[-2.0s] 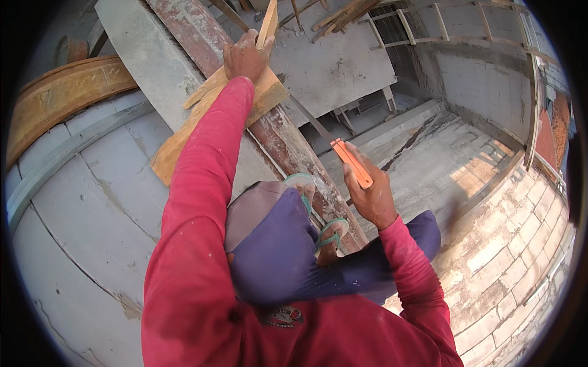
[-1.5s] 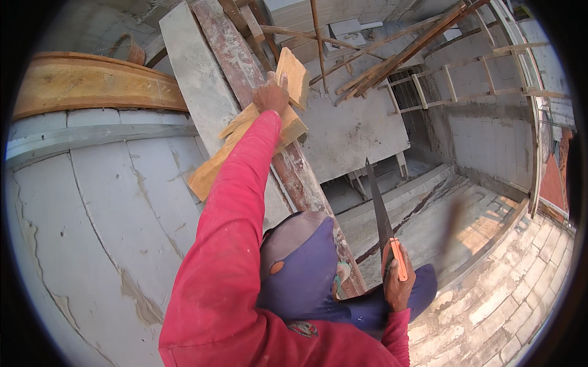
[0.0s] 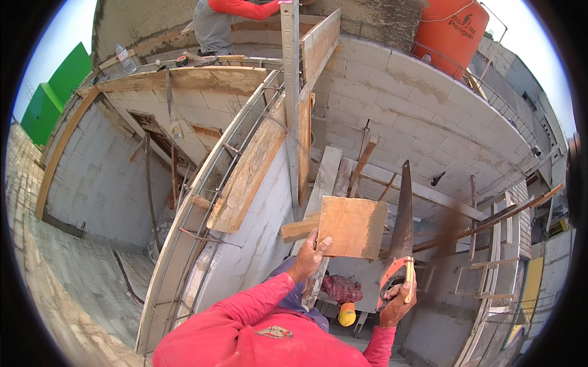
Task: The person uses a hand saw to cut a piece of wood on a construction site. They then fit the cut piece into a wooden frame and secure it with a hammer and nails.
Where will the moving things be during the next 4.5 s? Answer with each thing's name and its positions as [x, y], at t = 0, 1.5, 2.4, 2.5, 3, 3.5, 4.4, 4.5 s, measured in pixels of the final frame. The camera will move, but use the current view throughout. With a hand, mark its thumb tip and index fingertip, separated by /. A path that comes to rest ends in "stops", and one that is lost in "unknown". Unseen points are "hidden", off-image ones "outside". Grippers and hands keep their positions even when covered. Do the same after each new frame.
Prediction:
hand saw with orange handle: [402, 239] [211, 163] [223, 162] stops
square wooden board piece: [352, 228] [258, 210] [155, 51] [168, 32] outside [305, 63] [296, 81] [298, 80]
left hand: [329, 237]/[328, 227] [246, 241]/[235, 232] [142, 84]/[133, 78] [154, 58]/[143, 52] outside [294, 44]/[289, 51] [298, 74]/[290, 73] [299, 74]/[291, 72]
right hand: [411, 283]/[410, 270] [262, 165]/[240, 164] [270, 87]/[269, 45] [277, 45]/[283, 8] outside [326, 68]/[320, 68] [300, 81]/[304, 85] [301, 80]/[306, 83]

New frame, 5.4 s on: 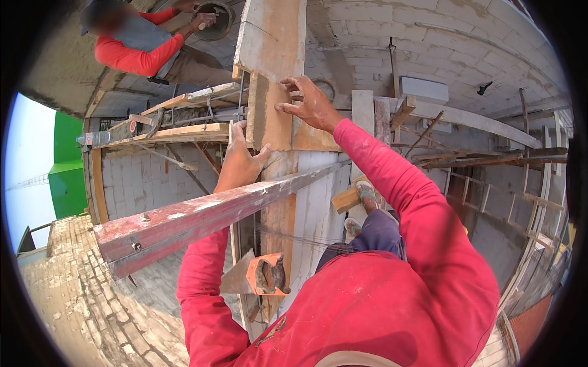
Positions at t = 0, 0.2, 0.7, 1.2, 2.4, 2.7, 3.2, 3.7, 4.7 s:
square wooden board piece: [270, 114] [270, 115] [272, 114] [281, 110] [274, 112] [273, 103] [290, 87] [293, 73] hidden
metal pincers with red and green handles: hidden hidden hidden [236, 98] [251, 130] [254, 127] [252, 114] [258, 102] [167, 218]
left hand: [268, 145]/[248, 122] [268, 144]/[243, 116] [245, 128]/[242, 101] [234, 97]/[235, 92] [265, 132]/[254, 122] [269, 127]/[257, 119] [269, 123]/[264, 117] [277, 118]/[271, 105] [134, 187]/[150, 179]
right hand: [278, 106]/[282, 81] [276, 112]/[280, 88] [272, 127]/[286, 106] [278, 152]/[290, 109] [284, 148]/[285, 113] [287, 145]/[289, 110] [304, 137]/[301, 100] [307, 130]/[306, 92] [406, 242]/[411, 243]

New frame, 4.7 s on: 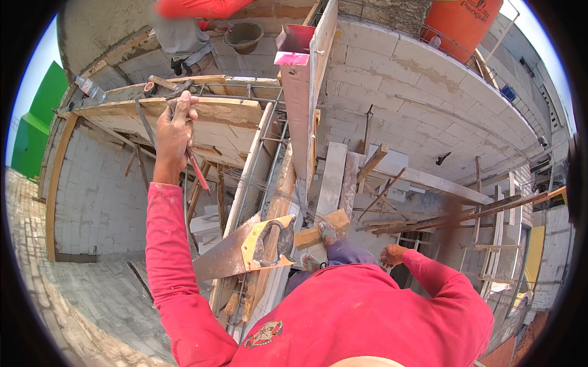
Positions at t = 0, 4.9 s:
metal pincers with red and green handles: [187, 147] [273, 294]
left hand: [183, 94]/[196, 101] [273, 281]/[281, 270]

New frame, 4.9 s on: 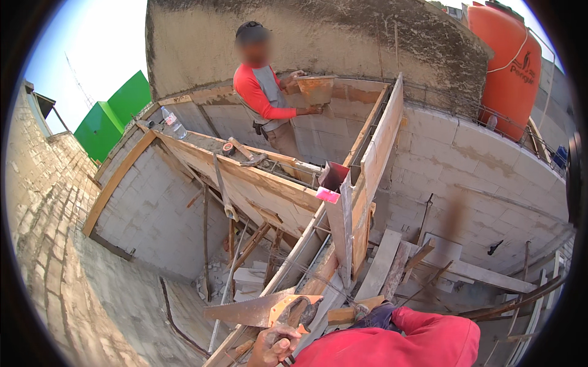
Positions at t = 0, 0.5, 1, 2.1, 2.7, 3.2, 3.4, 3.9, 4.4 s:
metal pincers with red and green handles: [280, 349] outside outside [264, 366] [276, 362] [276, 357] [273, 357] [292, 359] outside
left hand: [284, 339]/[296, 334] [264, 361]/[275, 357] outside/[275, 366] outside/[285, 364] [292, 365]/[298, 360] [291, 360]/[296, 356] [288, 361]/[294, 357] [300, 364]/[306, 355] outside/[302, 363]

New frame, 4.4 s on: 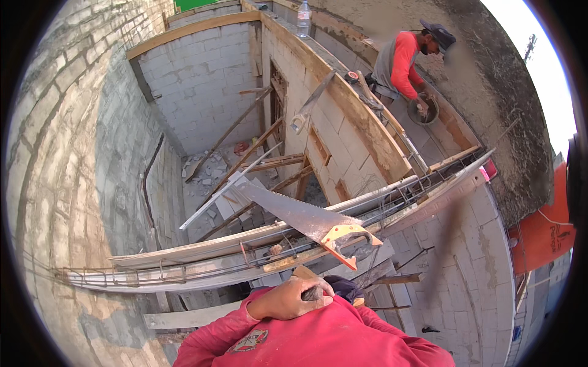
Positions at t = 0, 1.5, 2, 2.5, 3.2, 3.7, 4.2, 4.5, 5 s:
metal pincers with red and green handles: [311, 294] [347, 276] [374, 282] [393, 279] [391, 280] [386, 290] [427, 255] [439, 254] [270, 246]
small steel nail: hidden hidden [403, 276] [405, 272] [398, 256] [392, 243] [371, 219] [346, 205] [164, 239]
left hand: [329, 303]/[328, 297] [309, 212]/[329, 246] [393, 259]/[393, 254] [396, 240]/[394, 257] [403, 262]/[406, 267] [395, 247]/[402, 248] [368, 222]/[378, 228] [341, 204]/[352, 211] [154, 237]/[166, 236]
right hand: [340, 293]/[342, 292] [359, 306]/[357, 306] [410, 283]/[410, 284] [414, 272]/[410, 273] [405, 275]/[400, 267] [399, 291]/[379, 267] [424, 258]/[410, 247] [441, 251]/[428, 244] [280, 263]/[283, 248]

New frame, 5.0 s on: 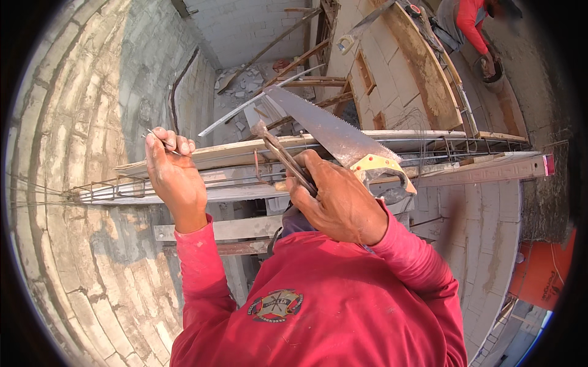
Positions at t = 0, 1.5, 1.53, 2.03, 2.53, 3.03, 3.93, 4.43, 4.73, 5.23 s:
metal pincers with red and green handles: [287, 159] [203, 175] [204, 178] [196, 173] [190, 173] [191, 175] [193, 180] stops
claw hammer with wooden handle: hidden [286, 163] [284, 164] [294, 148] [356, 108] [458, 222] [479, 196] [354, 116] [239, 158] [281, 155]
small steel nail: [161, 139] hidden hidden hidden hidden hidden hidden [271, 12] hidden hidden
bundle of thin tie wires: hidden hidden hidden hidden hidden hidden [456, 190] [312, 212] [168, 181] [154, 192]
left hand: [149, 138]/[163, 137] [187, 164]/[189, 165] [188, 164]/[188, 165] [182, 166]/[181, 163] [169, 169]/[170, 161] [198, 135]/[210, 127] [369, 165]/[363, 171] [283, 25]/[322, 44] [121, 113]/[128, 120] [148, 205]/[157, 205]
right hand: [294, 184]/[302, 166] [300, 170]/[305, 161] [303, 166]/[308, 157] [336, 141]/[335, 137] [402, 172]/[367, 140] [421, 222]/[423, 216] [450, 202]/[448, 199] [309, 150]/[310, 136] [228, 195]/[232, 160] [273, 194]/[275, 174]

